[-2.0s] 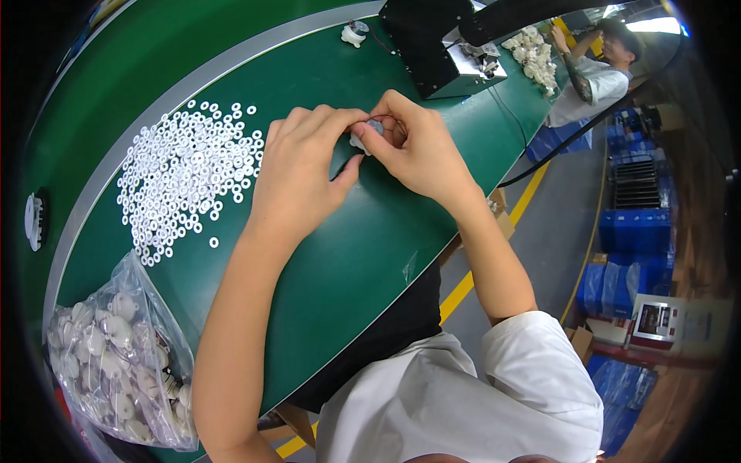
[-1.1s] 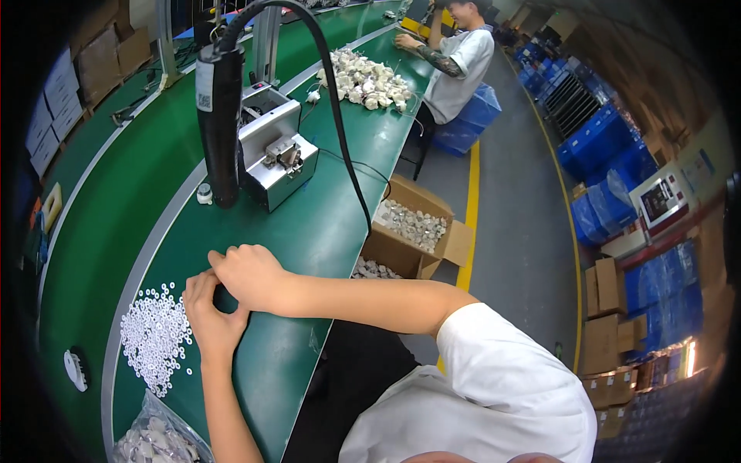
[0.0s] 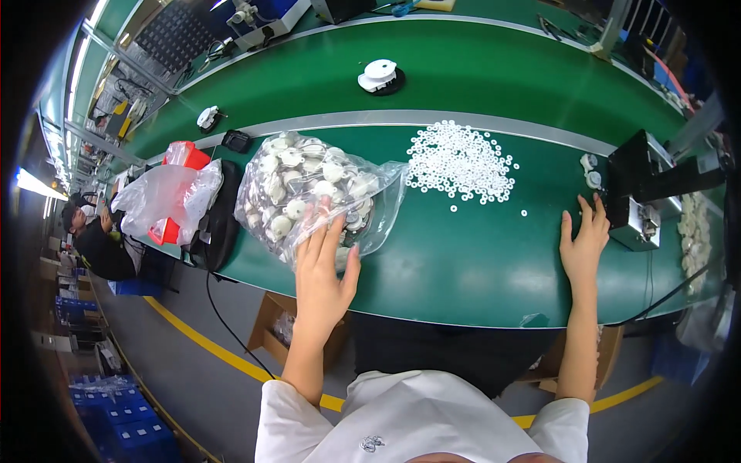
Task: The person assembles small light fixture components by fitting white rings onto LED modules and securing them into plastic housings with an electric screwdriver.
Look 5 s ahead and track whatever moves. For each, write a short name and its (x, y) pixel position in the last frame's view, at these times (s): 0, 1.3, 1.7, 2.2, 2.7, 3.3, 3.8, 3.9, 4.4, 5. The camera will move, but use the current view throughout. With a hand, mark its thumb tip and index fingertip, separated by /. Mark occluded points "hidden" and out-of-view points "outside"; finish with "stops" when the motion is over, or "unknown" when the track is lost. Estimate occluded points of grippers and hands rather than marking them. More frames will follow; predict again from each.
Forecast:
white and grey wired module: hidden hidden hidden hidden hidden (376, 253) (551, 257) (551, 259) (547, 220) (547, 220)
left hand: (353, 249)/(344, 220) (349, 212)/(349, 199) (378, 239)/(378, 221) (365, 249)/(367, 225) (364, 268)/(364, 252) (387, 259)/(388, 221) (545, 275)/(564, 247) (543, 252)/(559, 226) (519, 219)/(532, 201) (536, 236)/(545, 206)
right hand: (569, 216)/(583, 197) (545, 211)/(560, 202) (544, 211)/(560, 204) (563, 228)/(576, 211) (556, 230)/(571, 211) (556, 233)/(573, 217) (563, 261)/(544, 243) (563, 254)/(547, 245) (549, 211)/(554, 221) (553, 211)/(547, 213)

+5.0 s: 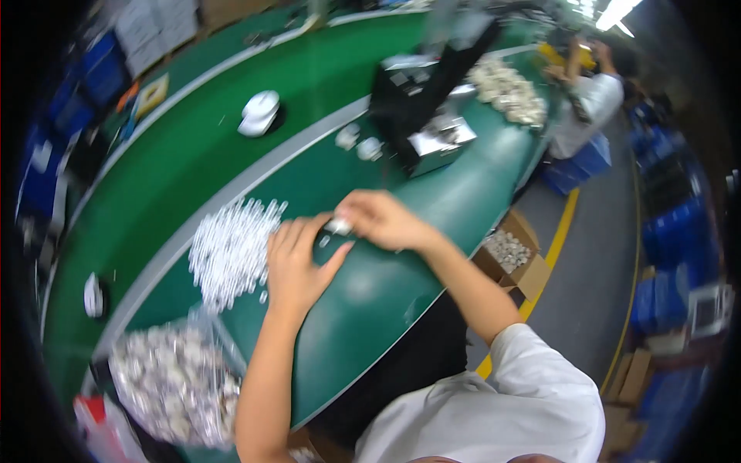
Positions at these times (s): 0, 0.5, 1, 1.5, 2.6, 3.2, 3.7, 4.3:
white and grey wired module: (339, 226) (332, 226) (320, 230) (316, 220) (327, 203) (327, 223) (319, 229) (314, 232)
left hand: (340, 250)/(323, 222) (320, 244)/(315, 225) (313, 245)/(308, 230) (311, 238)/(305, 213) (306, 260)/(302, 245) (315, 250)/(313, 229) (321, 253)/(305, 217) (320, 253)/(310, 226)
right hand: (335, 216)/(334, 219) (319, 233)/(317, 213) (313, 237)/(316, 228) (317, 220)/(315, 209) (331, 199)/(330, 193) (326, 219)/(328, 213) (317, 232)/(319, 219) (312, 237)/(309, 223)

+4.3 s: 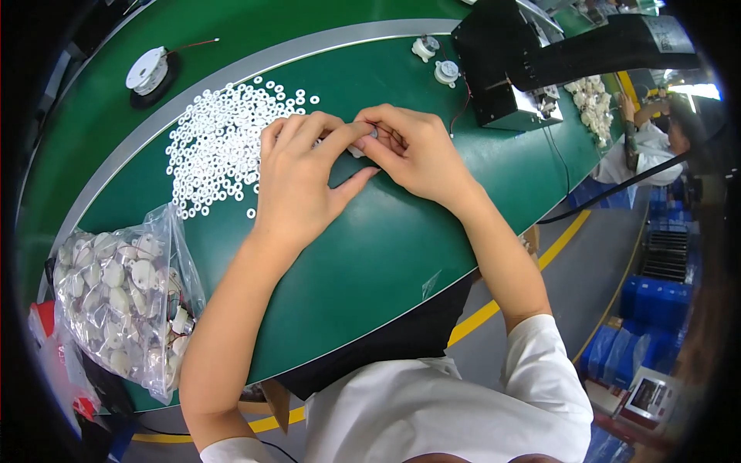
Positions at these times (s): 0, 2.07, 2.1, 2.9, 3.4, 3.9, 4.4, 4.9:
white and grey wired module: (362, 142) (419, 74) stops
white and grey wired module: hidden (335, 242) (354, 227) (446, 184) (470, 187) (428, 146) (388, 123) (389, 125)
small white ring: hidden hidden hidden (317, 153) (346, 148) (374, 144) stops
left hand: (360, 170)/(364, 133) (314, 261)/(327, 236) (341, 247)/(365, 211) (339, 136)/(345, 108) (366, 152)/(374, 131) (368, 152)/(382, 120) (367, 151)/(388, 103) (371, 158)/(389, 100)
right hand: (358, 146)/(361, 129) (367, 226)/(361, 173) (371, 216)/(342, 189) (456, 192)/(443, 157) (492, 179)/(460, 162) (431, 140)/(426, 138) (388, 117)/(391, 115) (390, 127)/(388, 110)

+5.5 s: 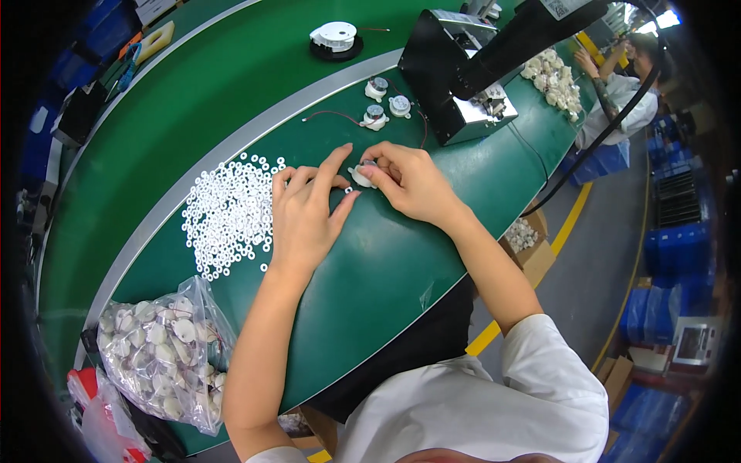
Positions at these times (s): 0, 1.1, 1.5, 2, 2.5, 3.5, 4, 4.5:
white and grey wired module: (365, 174) (356, 171) (348, 180) (348, 181) (347, 184) (345, 183) stops
left hand: (354, 199)/(347, 150) (350, 205)/(344, 161) (350, 204)/(345, 166) (353, 203)/(347, 177) (352, 202)/(346, 177) (353, 202)/(348, 175) (343, 203)/(333, 180) (349, 220)/(341, 182)
right hand: (361, 175)/(370, 167) (361, 172)/(357, 160) (350, 183)/(349, 166) (350, 185)/(347, 167) (353, 182)/(346, 168) (350, 185)/(344, 169) (335, 191)/(334, 174) (344, 192)/(339, 176)

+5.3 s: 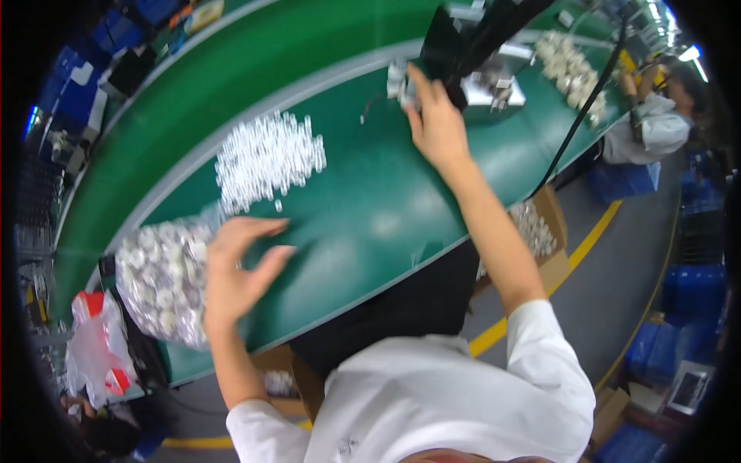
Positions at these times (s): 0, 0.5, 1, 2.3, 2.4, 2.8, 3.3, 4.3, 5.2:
white and grey wired module: (408, 95) (400, 91) (391, 86) stops
white and grey wired module: hidden hidden (221, 314) (399, 152) (389, 167) (372, 131) (369, 135) (373, 137) (362, 139)
small white ring: hidden hidden hidden (322, 160) (318, 162) (341, 148) (342, 149) stops
left hand: (279, 250)/(273, 234) (221, 306)/(207, 288) (232, 323)/(218, 303) (339, 156)/(340, 129) (342, 154)/(343, 130) (342, 155)/(334, 106) (351, 159)/(355, 108) (357, 164)/(351, 121) (358, 164)/(354, 118)
right hand: (406, 110)/(409, 74) (393, 121)/(394, 92) (399, 123)/(395, 106) (400, 151)/(399, 148) (386, 155)/(395, 157) (368, 123)/(374, 126) (370, 132)/(375, 128) (368, 139)/(382, 133) (354, 144)/(364, 135)

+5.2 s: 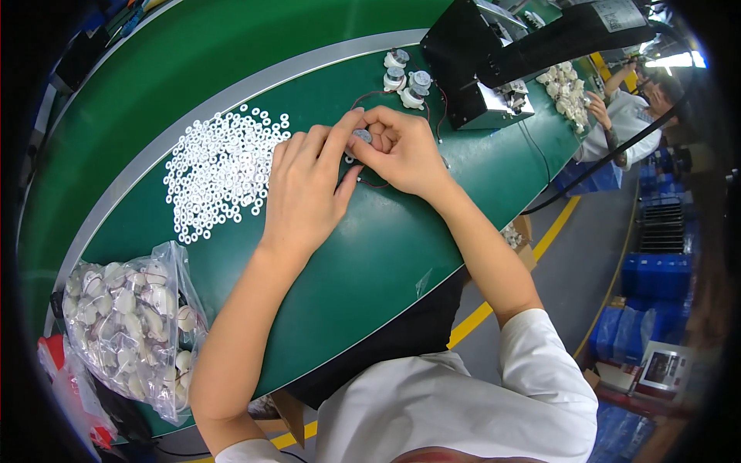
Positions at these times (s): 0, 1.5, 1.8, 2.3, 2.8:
left hand: (352, 172)/(356, 115) (354, 171)/(357, 141) (344, 174)/(344, 125) (342, 180)/(348, 138) (344, 179)/(344, 142)
right hand: (347, 146)/(358, 136) (350, 152)/(351, 136) (349, 143)/(353, 130) (345, 149)/(353, 136) (346, 152)/(341, 138)

